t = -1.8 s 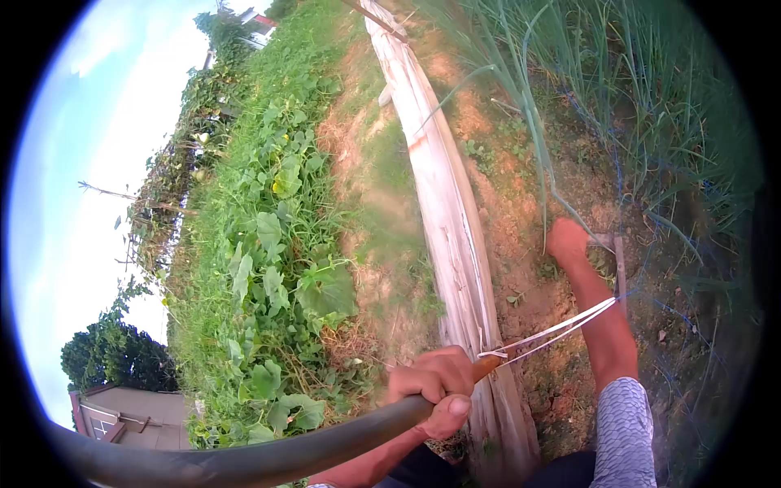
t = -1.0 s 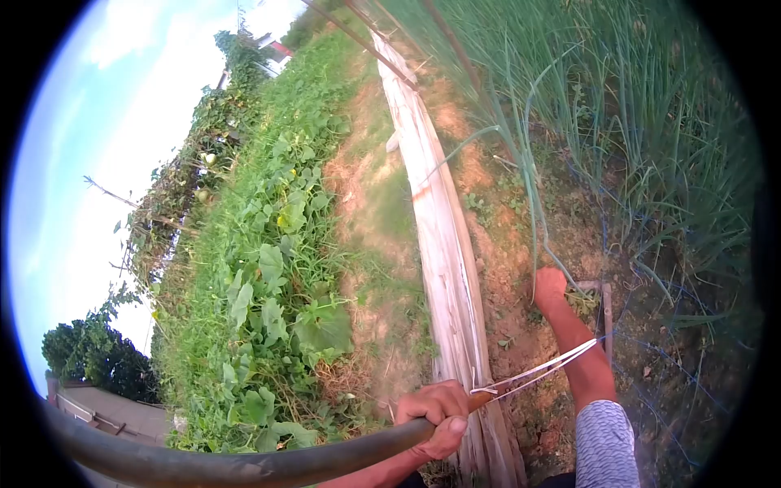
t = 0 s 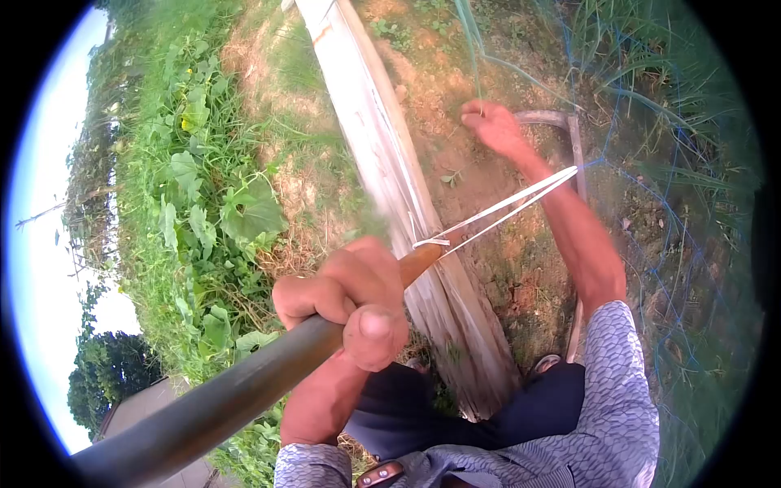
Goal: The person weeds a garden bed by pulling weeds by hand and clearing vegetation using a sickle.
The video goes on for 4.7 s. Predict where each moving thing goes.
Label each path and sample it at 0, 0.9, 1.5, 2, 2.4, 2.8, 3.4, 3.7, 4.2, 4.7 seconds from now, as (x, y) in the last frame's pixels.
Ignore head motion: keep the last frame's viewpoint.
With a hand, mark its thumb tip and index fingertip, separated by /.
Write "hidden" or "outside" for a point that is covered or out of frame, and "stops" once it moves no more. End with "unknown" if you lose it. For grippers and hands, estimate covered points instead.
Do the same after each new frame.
sickle with a long wooden handle: (581, 183) (581, 183) (581, 183) (581, 183) (581, 183) (581, 183) (606, 220) (583, 247) (578, 259) (623, 320)
left hand: (391, 315)/(348, 312) (382, 316)/(361, 312) (380, 315)/(358, 314) (390, 320)/(354, 316) (391, 315)/(361, 312) (393, 332)/(340, 317) (383, 281)/(342, 284) (388, 283)/(356, 292) (406, 296)/(390, 247) (371, 315)/(370, 301)
right hand: (471, 112)/(468, 106) (446, 154)/(443, 150) (434, 168)/(432, 159) (457, 158)/(461, 154) (504, 101)/(506, 93) (492, 86)/(493, 81) (577, 219)/(582, 195) (579, 258)/(591, 235) (584, 300)/(591, 294) (578, 377)/(584, 378)

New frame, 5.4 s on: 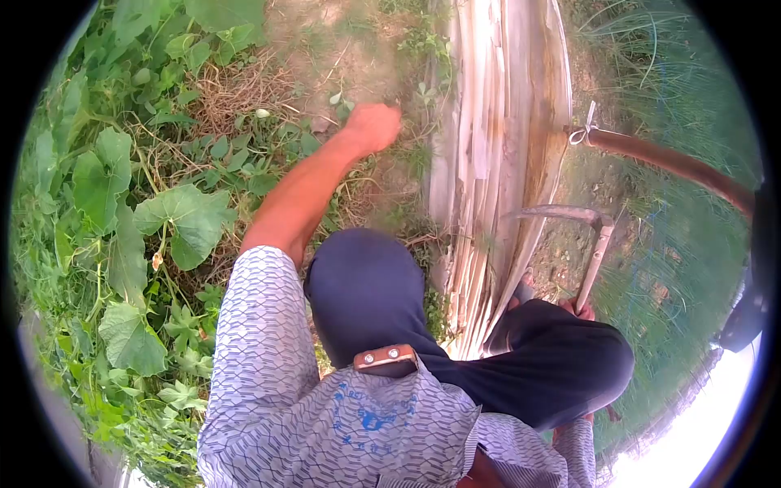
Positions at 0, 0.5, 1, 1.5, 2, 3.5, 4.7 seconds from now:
sickle with a long wooden handle: (596, 262) (586, 275) (588, 270) (600, 270) (596, 272) (241, 162) outside
left hand: (398, 129)/(388, 122) (420, 167)/(424, 151) (417, 170)/(405, 168) (368, 147)/(362, 149) (341, 175)/(334, 172) (243, 190)/(262, 182) (237, 41)/(255, 48)
right hand: (553, 330)/(556, 332) (553, 331)/(556, 333) (558, 331)/(560, 333) (564, 321)/(568, 323) (567, 345)/(571, 345) (424, 52)/(425, 48) (420, 95)/(418, 92)

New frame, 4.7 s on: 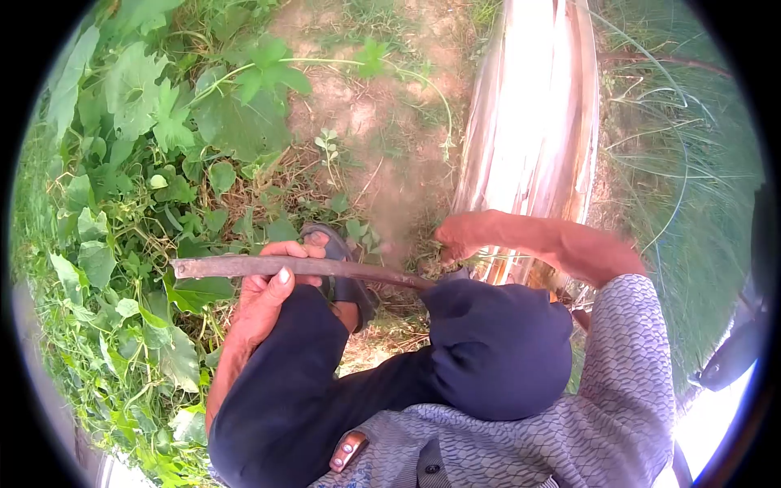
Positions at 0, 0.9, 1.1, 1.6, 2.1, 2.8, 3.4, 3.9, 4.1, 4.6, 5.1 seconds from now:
sickle with a long wooden handle: (281, 266) (293, 252) (296, 248) (292, 248) (289, 251) (286, 248) (386, 119) (497, 78) (466, 87) (471, 69) (439, 124)
bunch of pulled weeds and grass: (430, 254) (433, 209) stops
left hand: (290, 273)/(302, 251) (301, 253)/(309, 238) (302, 248)/(312, 234) (301, 250)/(307, 237) (296, 253)/(303, 241) (296, 248)/(301, 240) (416, 129)/(404, 131) (389, 38)/(393, 15) (371, 30)/(367, 24) (335, 41)/(337, 36) (354, 120)/(340, 122)
right hand: (442, 240)/(441, 231) (438, 177)/(443, 173) (455, 125)/(463, 117) (441, 144)/(438, 137) (474, 60)/(475, 57) (450, 67)/(451, 68) (446, 220)/(439, 241) (493, 141)/(485, 161) (464, 152)/(468, 173) (458, 124)/(462, 144) (457, 209)/(461, 221)

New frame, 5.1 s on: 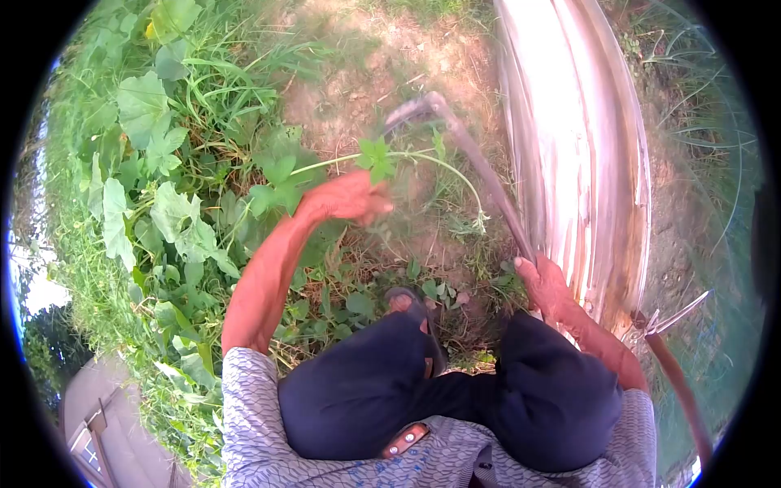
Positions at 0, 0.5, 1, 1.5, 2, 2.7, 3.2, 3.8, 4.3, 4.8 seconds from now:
sickle with a long wooden handle: (482, 168) (517, 172) (525, 208) (534, 176) (573, 206) (561, 163) (564, 152) (544, 133) (464, 110) (399, 77)
long trailing vine with lobed leaves: (348, 157) (348, 157) (348, 157) (348, 157) (348, 157) (348, 157) (348, 157) (348, 157) (207, 150) (194, 281)
bunch of pulled weeds and grass: (494, 278) (494, 278) (494, 278) (467, 261) (486, 263) (491, 283) (494, 253) (454, 215) stops
left hand: (395, 202)/(384, 203) (395, 161)/(386, 145) (385, 213)/(393, 202) (418, 254)/(421, 242) (437, 200)/(447, 169) (472, 269)/(483, 259) (500, 213)/(498, 202) (392, 199)/(389, 150) (203, 238)/(190, 208) (193, 285)/(200, 291)
right hand: (519, 257)/(528, 261) (533, 267)/(542, 268) (542, 304)/(546, 297) (538, 285)/(546, 281) (559, 312)/(567, 309) (546, 272)/(550, 273) (550, 264)/(554, 268) (542, 254)/(548, 258) (525, 241)/(541, 244) (477, 157)/(485, 156)

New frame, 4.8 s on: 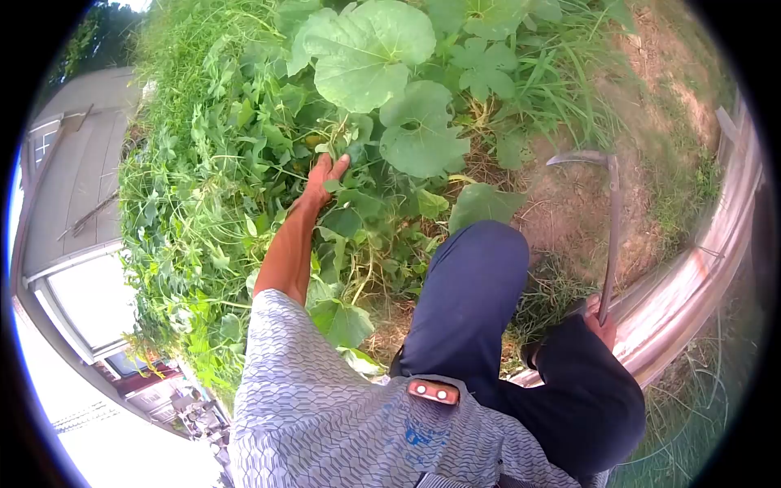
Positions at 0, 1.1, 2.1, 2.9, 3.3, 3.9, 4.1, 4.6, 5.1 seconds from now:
sickle with a long wooden handle: (613, 232) (480, 162) (683, 146) (677, 193) (680, 202) (648, 211) (654, 222) (615, 260) (629, 229)
long trailing vine with lobed leaves: (332, 140) (280, 182) hidden hidden hidden hidden hidden hidden hidden
left hand: (340, 152)/(330, 154) (344, 190)/(339, 185) (362, 146)/(359, 116) (581, 330)/(581, 313) (605, 256)/(599, 245) (624, 150)/(628, 128) (618, 139)/(625, 120) (561, 194)/(564, 191) (559, 174)/(560, 170)
right hand: (590, 316)/(591, 316) (529, 232)/(540, 232) (641, 262)/(644, 267) (660, 242)/(653, 254) (650, 244)/(642, 254) (631, 270)/(626, 280) (631, 285)/(625, 297) (599, 320)/(598, 324) (614, 298)/(608, 304)

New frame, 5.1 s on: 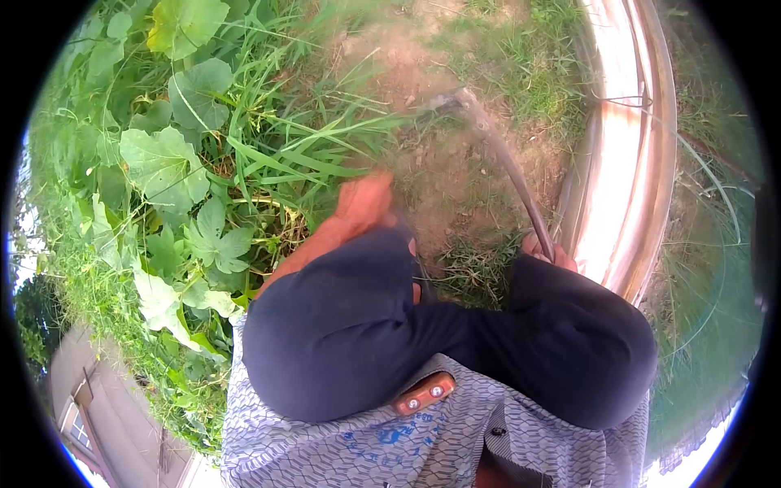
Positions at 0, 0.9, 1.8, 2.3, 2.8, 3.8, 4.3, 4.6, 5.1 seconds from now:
sickle with a long wooden handle: (506, 159) (549, 197) (543, 178) (548, 144) (598, 224) (585, 176) (582, 174) (592, 133) (602, 144)
left hand: (385, 194)/(383, 187) (435, 226)/(434, 207) (427, 197)/(424, 176) (429, 204)/(426, 182) (531, 130)/(544, 126) (530, 99)/(530, 88) (497, 151)/(494, 137) (597, 185)/(569, 143) (607, 194)/(590, 189)
right hand: (540, 250)/(541, 252) (558, 266)/(564, 264) (543, 254)/(538, 263) (564, 247)/(552, 262) (564, 311)/(562, 313) (561, 264)/(566, 266) (560, 273)/(559, 277) (563, 235)/(562, 239) (577, 243)/(565, 242)

